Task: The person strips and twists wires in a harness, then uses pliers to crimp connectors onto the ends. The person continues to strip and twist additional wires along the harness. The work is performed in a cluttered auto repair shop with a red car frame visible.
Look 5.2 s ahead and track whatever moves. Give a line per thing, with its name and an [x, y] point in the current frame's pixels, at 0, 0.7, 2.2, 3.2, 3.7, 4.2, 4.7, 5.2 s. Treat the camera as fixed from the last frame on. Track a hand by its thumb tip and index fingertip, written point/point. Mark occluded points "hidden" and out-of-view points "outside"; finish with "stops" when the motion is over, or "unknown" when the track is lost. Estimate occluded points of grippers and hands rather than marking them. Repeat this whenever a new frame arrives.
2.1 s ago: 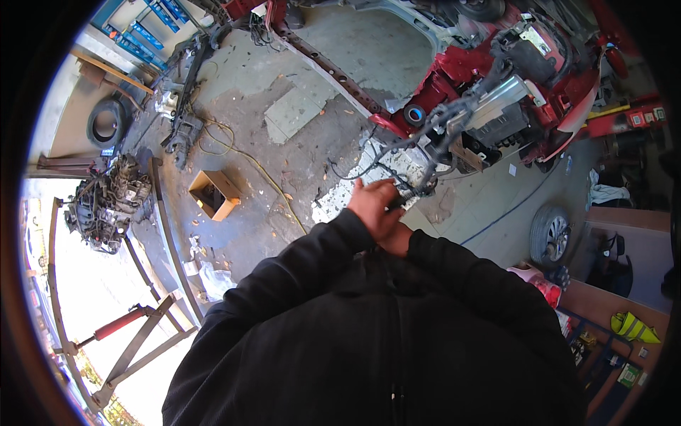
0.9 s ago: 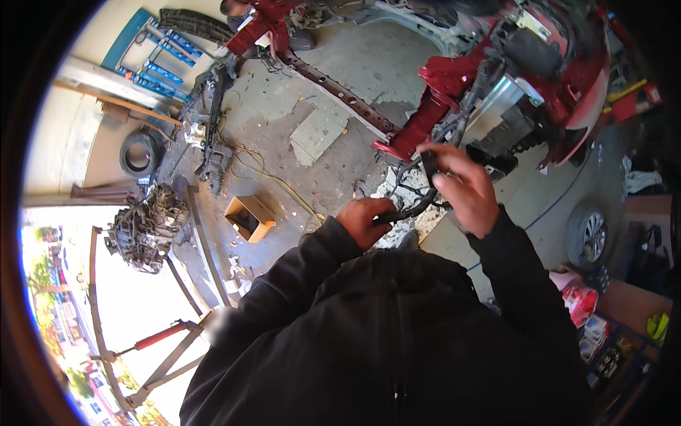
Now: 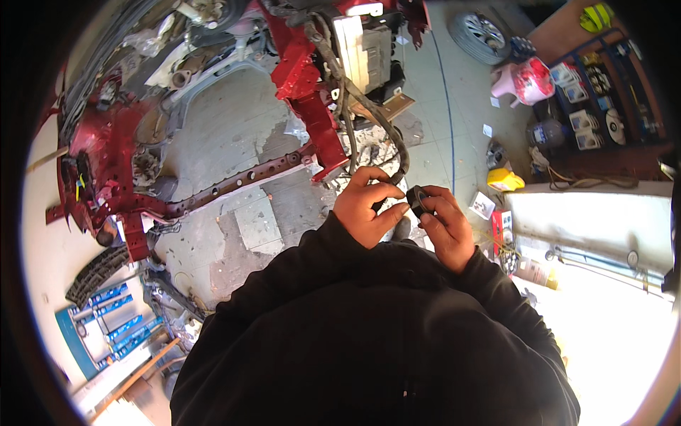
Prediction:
black wiring harness: [401, 154] [394, 166] [344, 202] [345, 196] [344, 197] [335, 195] [339, 194] [343, 197]
roll of black electrical tape: [418, 201] [413, 214] [373, 250] [369, 246] [364, 248] [361, 240] [362, 238] [353, 246]
left hand: [402, 208]/[400, 193] [389, 222]/[391, 216] [353, 253]/[346, 231] [353, 248]/[349, 242] [357, 248]/[351, 241] [343, 247]/[340, 239] [338, 245]/[334, 227] [342, 249]/[334, 231]
right hand: [425, 219]/[421, 206] [417, 228]/[417, 215] [378, 258]/[370, 245] [378, 254]/[376, 238] [374, 255]/[371, 236] [370, 239]/[381, 243] [370, 224]/[368, 222] [347, 234]/[351, 238]

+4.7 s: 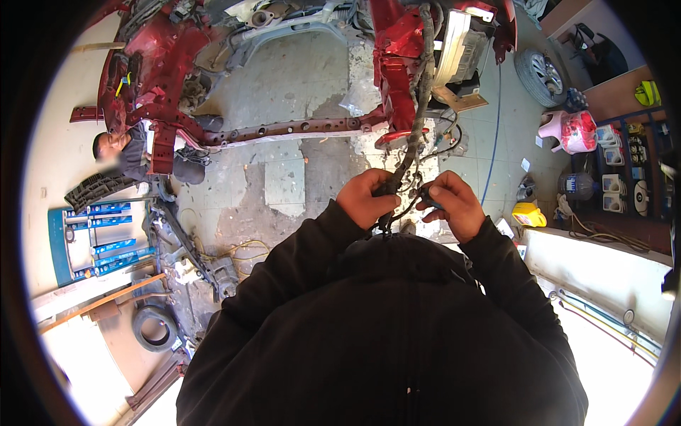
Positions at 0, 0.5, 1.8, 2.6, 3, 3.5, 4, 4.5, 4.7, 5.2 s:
black wiring harness: [410, 154] [415, 157] [420, 166] [415, 159] stops
roll of black electrical tape: [428, 196] [418, 200] [423, 222] [447, 227] stops
left hand: [395, 201]/[393, 185] [398, 206]/[395, 187] [406, 216]/[404, 199] [401, 200]/[399, 191] [399, 201]/[396, 192] [400, 201]/[398, 195] stops
right hand: [433, 189]/[429, 189] [408, 192]/[409, 198] [412, 203]/[411, 215] [447, 209]/[438, 210] [447, 210]/[450, 222] [446, 206]/[456, 213] [449, 201]/[448, 215] [450, 206]/[451, 211] [451, 208]/[454, 212] [451, 206]/[454, 221]

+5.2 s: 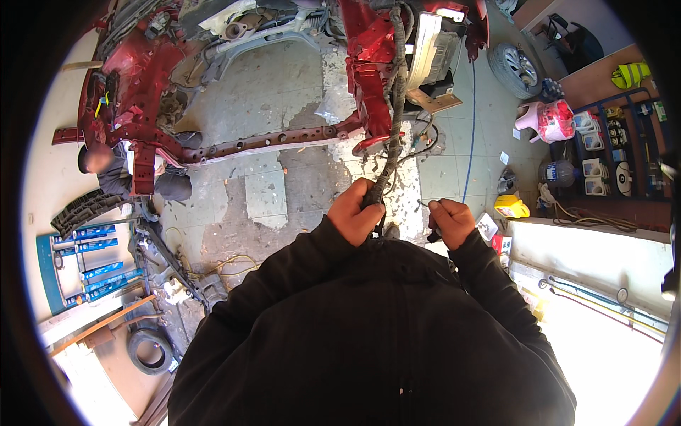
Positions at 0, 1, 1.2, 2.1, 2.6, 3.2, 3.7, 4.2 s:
roll of black electrical tape: [434, 229] [409, 198] [404, 198] [408, 214] [393, 202] [396, 206] [393, 196] [370, 189]
left hand: [380, 208]/[376, 203] [397, 205]/[393, 201] [393, 206]/[389, 205] [380, 206]/[377, 196] [374, 205]/[358, 177] [371, 203]/[366, 186] [376, 193]/[377, 197] [370, 192]/[380, 202]
right hand: [432, 207]/[436, 222] [421, 176]/[410, 179] [408, 188]/[405, 194] [401, 203]/[397, 206] [379, 180]/[377, 187] [381, 184]/[381, 190] [390, 190]/[389, 192] [383, 189]/[377, 180]

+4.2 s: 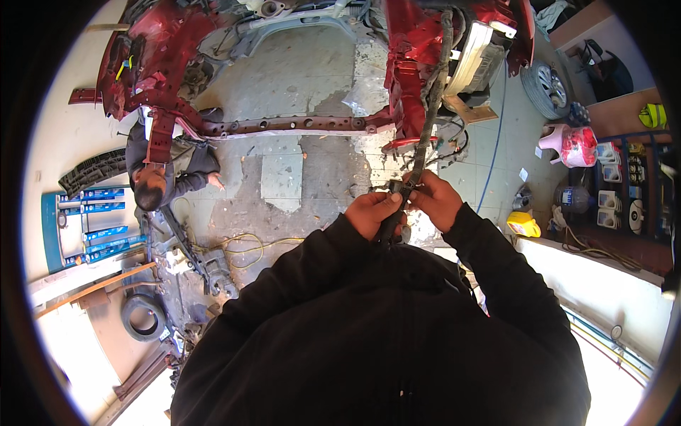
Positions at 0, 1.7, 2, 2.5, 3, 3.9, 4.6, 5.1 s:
black wiring harness: [419, 162] [415, 163] [414, 152] [412, 156] [410, 158] [409, 143] [415, 154] [410, 152]
roll of black electrical tape: [398, 191] hidden [414, 190] [409, 189] [400, 179] [381, 160] [421, 186] [411, 193]
left hand: [397, 194]/[406, 205] [403, 188]/[395, 190] [405, 177]/[405, 184] [401, 170]/[404, 177] [397, 175]/[405, 174] [393, 179]/[384, 159] [398, 174]/[413, 175] [402, 167]/[403, 182]
right hand: [410, 192]/[405, 182] [414, 193]/[412, 200] [410, 197]/[414, 198] [407, 195]/[411, 197] [406, 187]/[404, 188] [382, 172]/[377, 170] [428, 164]/[411, 176] [413, 177]/[406, 192]

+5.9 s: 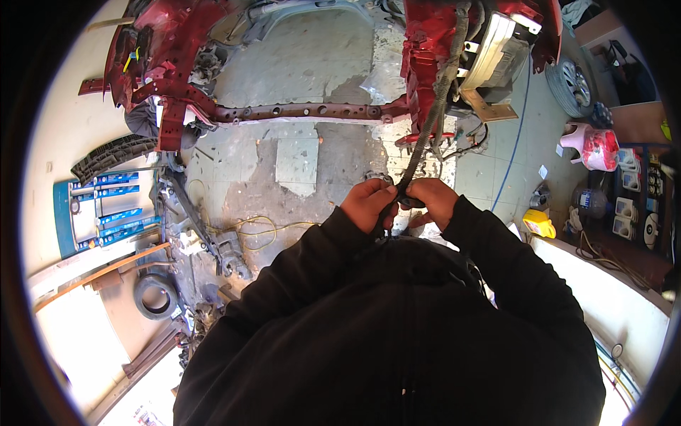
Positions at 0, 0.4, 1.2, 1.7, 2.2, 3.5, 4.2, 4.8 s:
black wiring harness: [411, 168] [408, 168] [427, 156] [422, 166] [420, 167] [432, 156] [421, 155] [430, 147]
roll of black electrical tape: [411, 200] [392, 183] [408, 188] [423, 204] [415, 199] [430, 194] [410, 171] [408, 165]
left hand: [392, 187]/[395, 197] [392, 191]/[397, 201] [403, 191]/[405, 175] [404, 188]/[403, 198] [399, 187]/[408, 200] [412, 181]/[415, 191] [404, 181]/[409, 188] [410, 185]/[420, 179]
right hand: [406, 186]/[401, 197] [403, 191]/[394, 185] [403, 204]/[407, 192] [419, 191]/[421, 207] [415, 190]/[404, 194] [429, 180]/[427, 196] [420, 185]/[416, 179] [433, 165]/[428, 144]

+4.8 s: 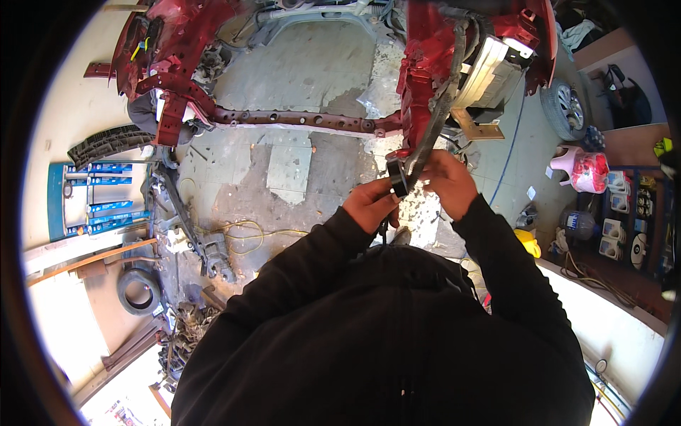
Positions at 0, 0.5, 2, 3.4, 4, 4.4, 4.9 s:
black wiring harness: [419, 162] [415, 163] [417, 143] [415, 146] [424, 142] [419, 142] [425, 142]
roll of black electrical tape: [397, 178] [422, 195] [386, 176] [395, 160] [397, 159] [423, 171] [426, 171]
left hand: [397, 197]/[408, 192] [395, 192]/[394, 185] [397, 196]/[401, 192] [404, 178]/[407, 193] [412, 183]/[417, 186] [404, 179]/[397, 181] [413, 170]/[407, 183]
right hand: [421, 179]/[418, 159] [418, 204]/[426, 197] [421, 193]/[422, 177] [409, 173]/[397, 163] [429, 169]/[423, 151] [424, 183]/[427, 168] [424, 170]/[422, 178]

